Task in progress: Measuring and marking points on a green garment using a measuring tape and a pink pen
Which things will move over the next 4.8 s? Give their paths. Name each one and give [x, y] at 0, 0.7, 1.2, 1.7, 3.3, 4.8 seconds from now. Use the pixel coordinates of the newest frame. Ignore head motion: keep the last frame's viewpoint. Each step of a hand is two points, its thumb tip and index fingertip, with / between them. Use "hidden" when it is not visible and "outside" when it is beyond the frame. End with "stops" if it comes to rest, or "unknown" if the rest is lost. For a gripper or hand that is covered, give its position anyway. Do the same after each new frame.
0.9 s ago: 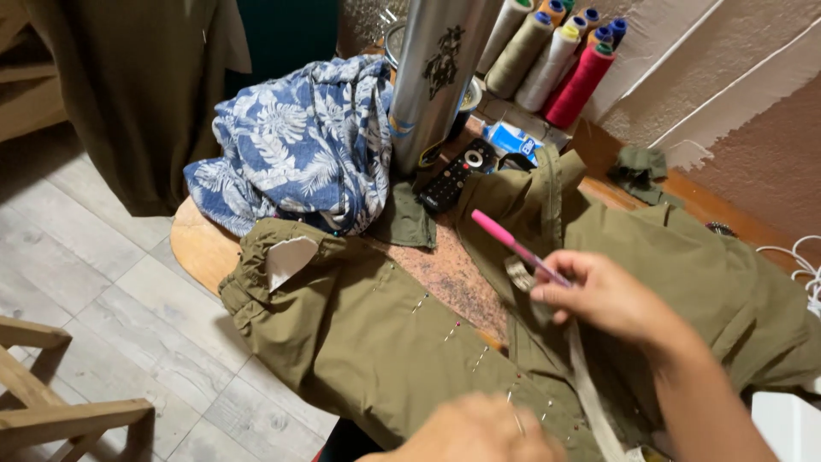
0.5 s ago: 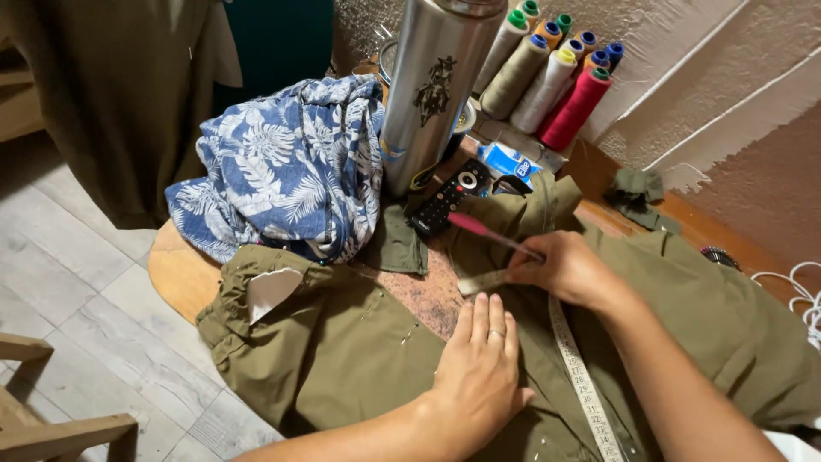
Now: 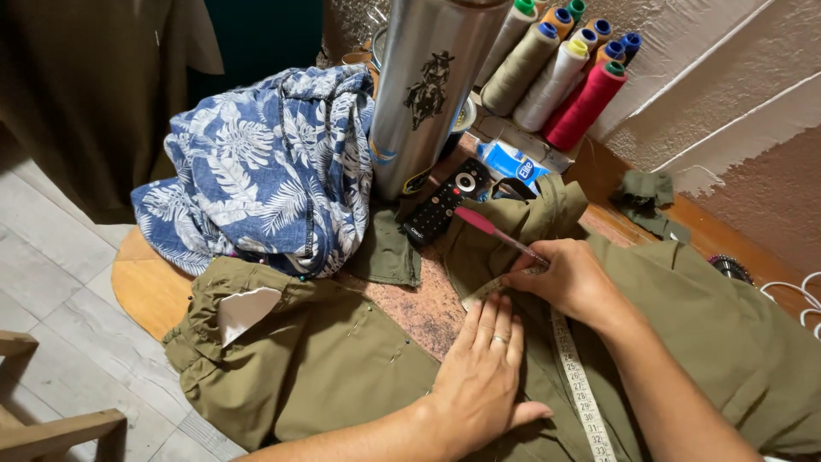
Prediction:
pink pen: [502, 236] [502, 237] [493, 238] [490, 239] [412, 297] [389, 288]
white measuring tape: [566, 346] [564, 345] [564, 346] [565, 347] [502, 388] [481, 371]
right hand: [508, 279]/[518, 279] [509, 281]/[518, 280] [498, 281]/[521, 282] [499, 281]/[520, 281] [428, 346]/[428, 344] [403, 331]/[410, 330]

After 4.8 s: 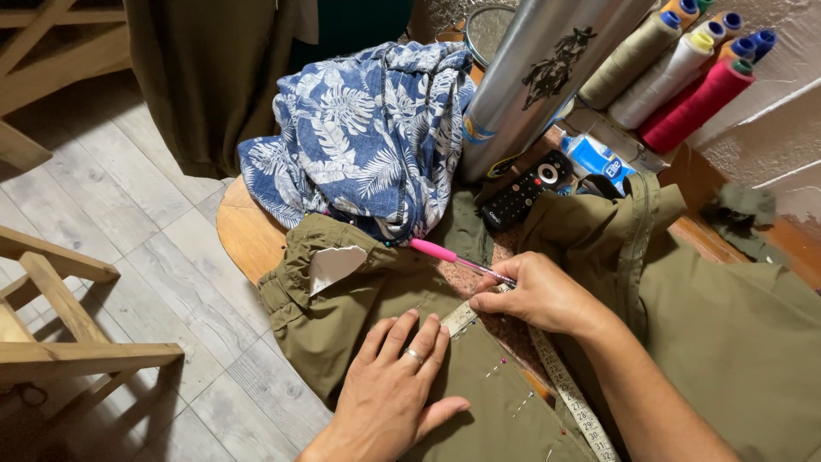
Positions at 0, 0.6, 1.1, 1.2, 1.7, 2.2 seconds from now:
left hand: [472, 404]/[445, 330] [465, 393]/[432, 335] [460, 393]/[428, 338] [460, 393]/[430, 335] [467, 405]/[453, 336] [483, 432]/[470, 348]

